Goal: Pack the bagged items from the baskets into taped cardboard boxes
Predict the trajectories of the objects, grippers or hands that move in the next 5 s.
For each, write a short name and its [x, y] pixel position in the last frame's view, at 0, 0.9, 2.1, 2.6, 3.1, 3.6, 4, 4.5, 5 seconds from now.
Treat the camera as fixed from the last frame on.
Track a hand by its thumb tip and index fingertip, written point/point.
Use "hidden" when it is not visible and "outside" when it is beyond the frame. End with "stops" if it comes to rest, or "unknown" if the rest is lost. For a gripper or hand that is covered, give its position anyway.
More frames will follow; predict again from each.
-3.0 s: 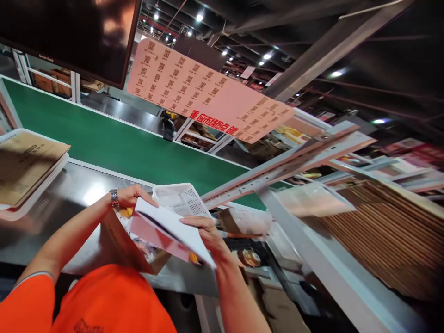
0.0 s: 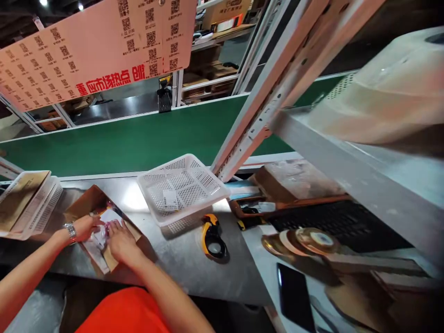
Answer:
brown cardboard box: [101, 229] [109, 229] [109, 227] [111, 237] [108, 238] [107, 240] [104, 238] [107, 239] [102, 239]
flat white packet: [108, 225] [27, 243] stops
left hand: [96, 221]/[103, 219] [106, 215]/[111, 208] [102, 206]/[92, 199] [99, 255]/[99, 224] [89, 246]/[80, 243] [87, 250]/[79, 245] [87, 250]/[81, 245] [86, 250]/[81, 246] [95, 241]/[91, 232]
right hand: [107, 238]/[107, 225] [127, 220]/[124, 208] [114, 210]/[121, 200] [112, 219]/[115, 209] [132, 262]/[141, 229] [133, 256]/[144, 236] [99, 263]/[107, 277] [99, 255]/[101, 264] [110, 234]/[109, 225]

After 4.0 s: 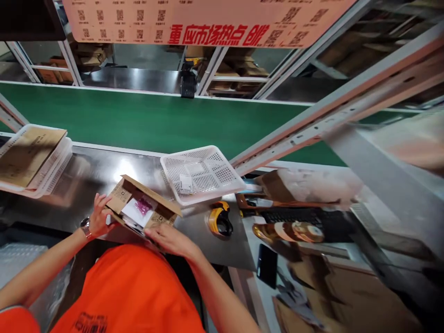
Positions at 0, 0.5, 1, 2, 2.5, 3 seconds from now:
left hand: [117, 218]/[113, 214] [118, 219]/[113, 214] [125, 211]/[121, 202] [127, 227]/[140, 201] [124, 224]/[138, 204] [126, 228]/[139, 205]
right hand: [144, 233]/[149, 245] [130, 225]/[132, 233] [158, 208]/[152, 199] [159, 214]/[180, 205] [211, 222]/[227, 220] [224, 220]/[228, 211]

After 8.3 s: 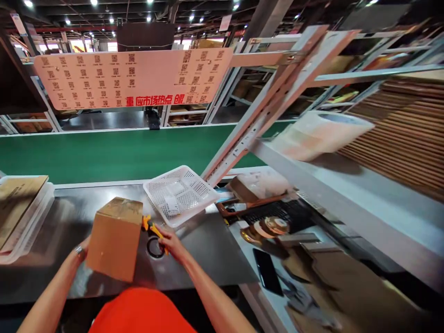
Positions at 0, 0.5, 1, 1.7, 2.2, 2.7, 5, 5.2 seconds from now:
brown cardboard box: hidden [122, 219] [107, 234] [109, 220] hidden hidden [114, 246] [114, 246]
yellow tape dispenser: [154, 239] [156, 251] [158, 265] [144, 276] [153, 261] [209, 237] [206, 239] [206, 239]
white shipping label: [172, 204] [172, 204] [172, 204] [172, 204] [172, 204] [172, 204] outside outside

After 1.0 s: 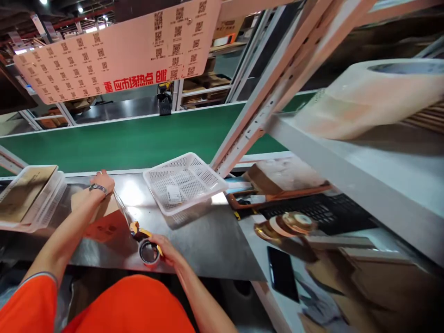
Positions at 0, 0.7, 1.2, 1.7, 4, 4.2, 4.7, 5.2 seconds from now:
brown cardboard box: [101, 216] [104, 204] hidden hidden [109, 227] stops
yellow tape dispenser: [146, 246] [132, 253] [141, 242] [208, 227] [205, 230] stops
white shipping label: [173, 193] [173, 193] [173, 193] [173, 193] [146, 320] outside outside outside
right hand: [150, 238]/[149, 241] [133, 243]/[127, 239] [134, 250]/[130, 242] [195, 226]/[194, 217] outside/[138, 307] outside/[168, 321] outside outside

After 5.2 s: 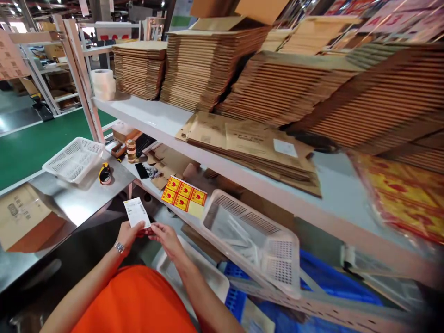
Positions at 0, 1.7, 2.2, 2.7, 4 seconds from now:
white shipping label: [137, 214] [154, 227] [99, 204] [23, 213] hidden
left hand: [147, 221]/[145, 224] [148, 236]/[150, 237] [85, 230]/[85, 241] [20, 269]/[16, 279] unknown
right hand: [150, 225]/[148, 227] [162, 229]/[159, 225] [93, 217]/[97, 217] [25, 215]/[33, 215] [15, 222]/[15, 210]

